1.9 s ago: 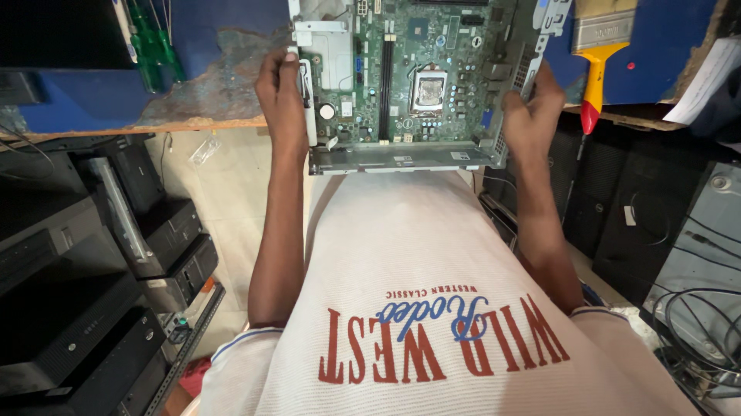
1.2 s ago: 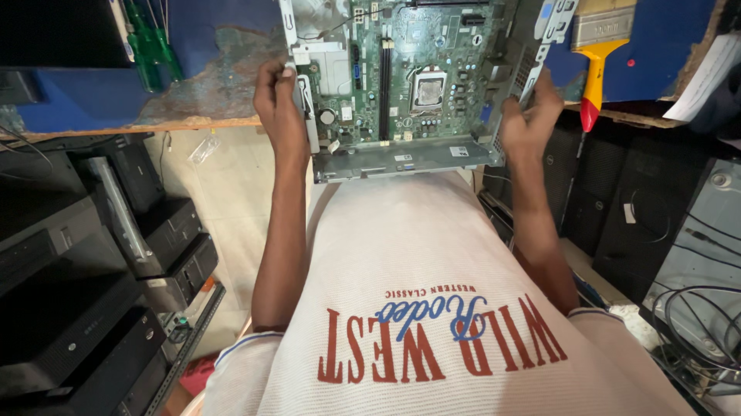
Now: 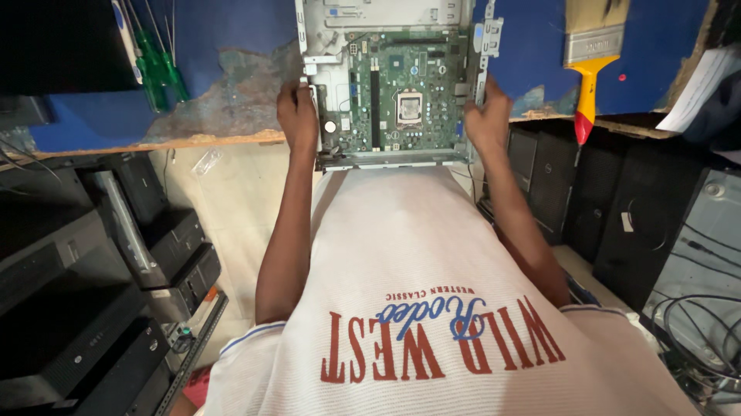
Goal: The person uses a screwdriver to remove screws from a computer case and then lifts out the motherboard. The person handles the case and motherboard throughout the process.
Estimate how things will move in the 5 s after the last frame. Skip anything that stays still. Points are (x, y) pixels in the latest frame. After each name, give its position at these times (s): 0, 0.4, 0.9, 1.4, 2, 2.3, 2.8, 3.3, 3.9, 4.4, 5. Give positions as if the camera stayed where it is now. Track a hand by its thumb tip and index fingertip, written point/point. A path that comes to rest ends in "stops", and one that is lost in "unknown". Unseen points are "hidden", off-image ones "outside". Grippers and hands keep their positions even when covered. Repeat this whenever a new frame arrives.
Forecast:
open metal computer case with motherboard: (394, 72) (396, 64) (387, 63) (388, 64) (388, 64) (383, 67) (385, 64) (379, 62) (376, 64) stops
left hand: (303, 87)/(303, 83) (419, 94)/(422, 71) (457, 88)/(463, 74) (452, 93)/(463, 72) (451, 90)/(462, 74) (450, 86)/(462, 68) (447, 86)/(462, 64) (443, 49)/(428, 21) (450, 25)/outside (451, 37)/(431, 12) (443, 46)/(427, 23)
right hand: (470, 100)/(475, 70) (488, 77)/(483, 70) (477, 71)/(482, 58) (474, 70)/(476, 64) (462, 138)/(472, 113) (465, 134)/(468, 111) (466, 132)/(466, 111) (465, 130)/(467, 111) (463, 130)/(465, 108) (463, 133)/(461, 104) (465, 132)/(463, 111)

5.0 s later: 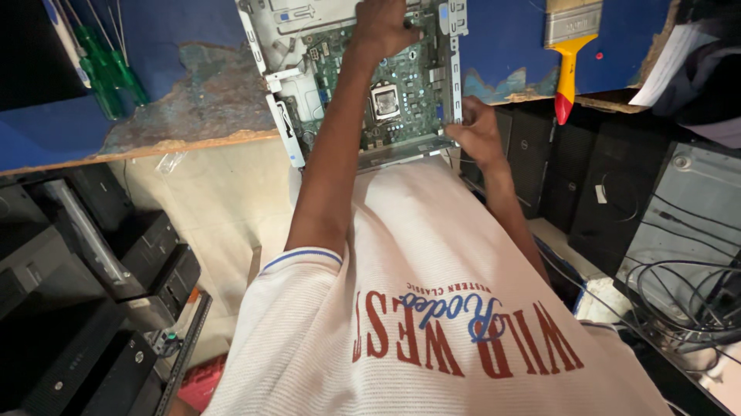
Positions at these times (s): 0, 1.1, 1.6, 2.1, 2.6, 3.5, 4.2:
open metal computer case with motherboard: (357, 65) (364, 65) (362, 69) (361, 72) (375, 76) (465, 75) (473, 76)
left hand: (421, 36)/(404, 12) (276, 114)/(256, 105) (294, 130)/(272, 112) (285, 127)/(272, 126) (264, 120)/(295, 139) (422, 171)/(436, 142) (430, 174)/(445, 140)
right hand: (449, 128)/(447, 106) (444, 121)/(448, 104) (444, 120)/(453, 99) (440, 113)/(469, 103) (355, 199)/(348, 176) (499, 201)/(485, 188) (501, 189)/(491, 185)

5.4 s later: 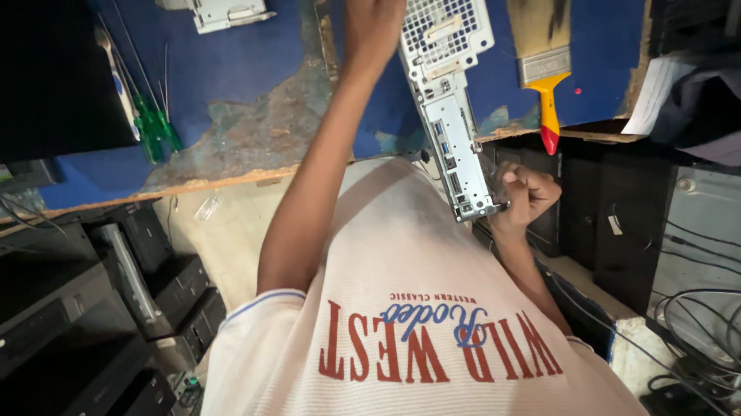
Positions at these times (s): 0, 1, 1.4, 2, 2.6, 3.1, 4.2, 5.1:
open metal computer case with motherboard: (449, 90) (385, 131) (386, 133) (390, 126) (380, 125) (370, 158) (377, 162) (365, 166)
large green-handled screwdriver: (142, 125) (142, 125) (142, 125) (142, 125) (142, 125) (142, 125) (117, 174) (521, 132)
right hand: (510, 173)/(512, 191) (517, 21)/(517, 65) (524, 36)/(510, 83) (520, 19)/(511, 61) outside/(510, 16) (463, 95)/(472, 83) (471, 90)/(480, 84) (497, 103)/(521, 96)

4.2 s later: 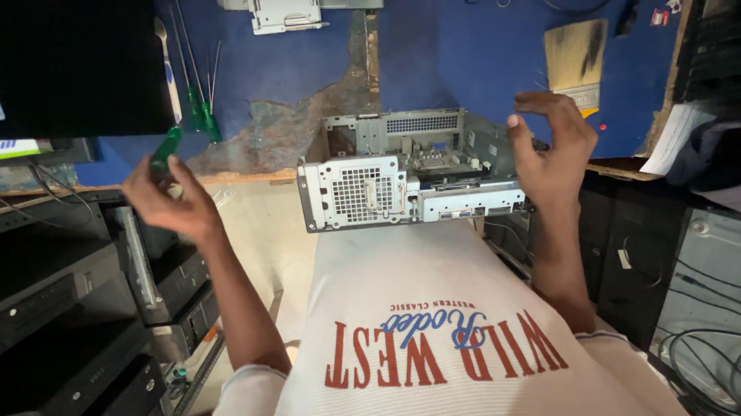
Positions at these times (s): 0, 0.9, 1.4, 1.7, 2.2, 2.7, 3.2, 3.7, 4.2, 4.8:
open metal computer case with motherboard: (417, 173) (412, 174) (414, 147) (418, 139) (416, 139) (415, 141) stops
large green-handled screwdriver: (163, 155) (558, 162) (709, 167) (713, 141) (693, 125) (673, 88) (670, 92) (647, 130) (649, 142) (651, 144)
left hand: (173, 156)/(154, 156) (475, 220)/(469, 165) (455, 181)/(459, 130) (461, 170)/(462, 119) (461, 170)/(461, 116) (458, 177)/(458, 124) (454, 181)/(456, 133) (453, 188)/(461, 137) (456, 182)/(464, 130) (455, 183)/(462, 132)
right hand: (516, 118)/(525, 113) (541, 132)/(565, 128) (727, 142)/(739, 143) (720, 131)/outside (710, 115)/outside outside/(690, 92) outside/(722, 86) outside/(708, 129) outside/(716, 153) outside

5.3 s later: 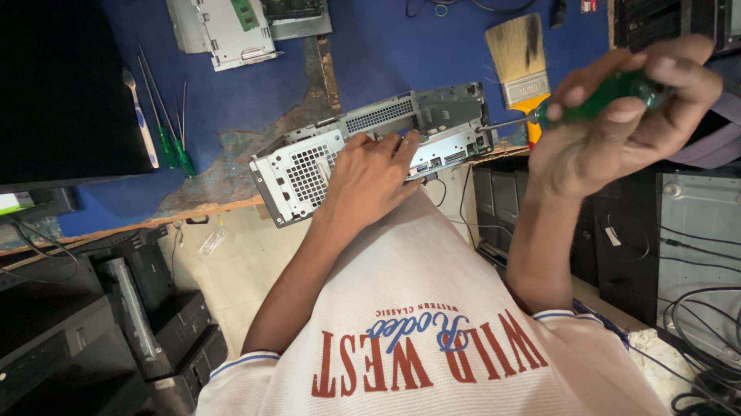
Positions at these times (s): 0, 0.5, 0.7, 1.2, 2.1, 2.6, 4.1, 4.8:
large green-handled screwdriver: (565, 107) (566, 111) (564, 104) (563, 101) (564, 103) (568, 106) (577, 120) (575, 109)
left hand: (413, 184)/(410, 135) (424, 161)/(426, 122) (432, 152)/(434, 125) (438, 157)/(435, 124) (438, 159)/(433, 125) (441, 160)/(435, 123) stops
right hand: (623, 117)/(647, 74) (648, 130)/(646, 86) (628, 114)/(645, 60) (604, 107)/(639, 76) (645, 116)/(643, 89) (651, 114)/(649, 87) (696, 115)/(607, 110) (638, 88)/(610, 78)

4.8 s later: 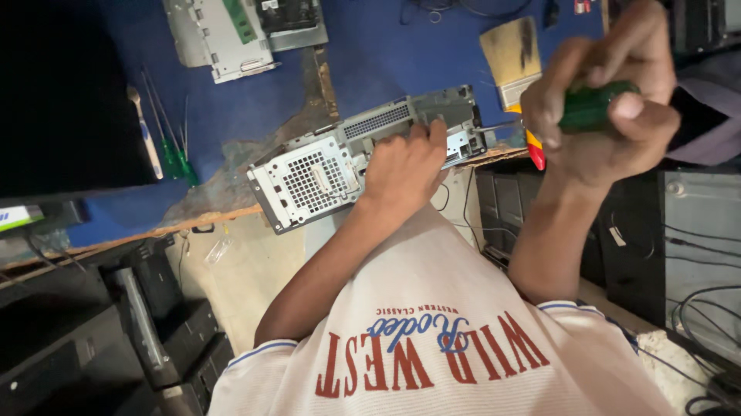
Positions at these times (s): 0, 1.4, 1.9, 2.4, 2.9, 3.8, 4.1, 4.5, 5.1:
open metal computer case with motherboard: (366, 157) (366, 156) (366, 159) (366, 158) (363, 172) (372, 172) (361, 175) (368, 174) (375, 173)
large green-handled screwdriver: (567, 113) (595, 107) (586, 121) (609, 121) (572, 127) (645, 145) (579, 162) (406, 191) (427, 186)
left hand: (440, 166)/(434, 123) (453, 167)/(438, 135) (453, 171)/(439, 139) (472, 173)/(463, 123) (479, 154)/(482, 137) (479, 158)/(477, 132) (361, 151)/(354, 133) (212, 171)/(209, 165) (156, 28)/(140, 6)
right hand: (628, 92)/(601, 83) (682, 114)/(641, 70) (648, 139)/(639, 97) (674, 137)/(676, 90) (685, 126)/(616, 109) outside/(714, 138) (532, 167)/(544, 139) (392, 205)/(385, 160) (402, 203)/(403, 160)

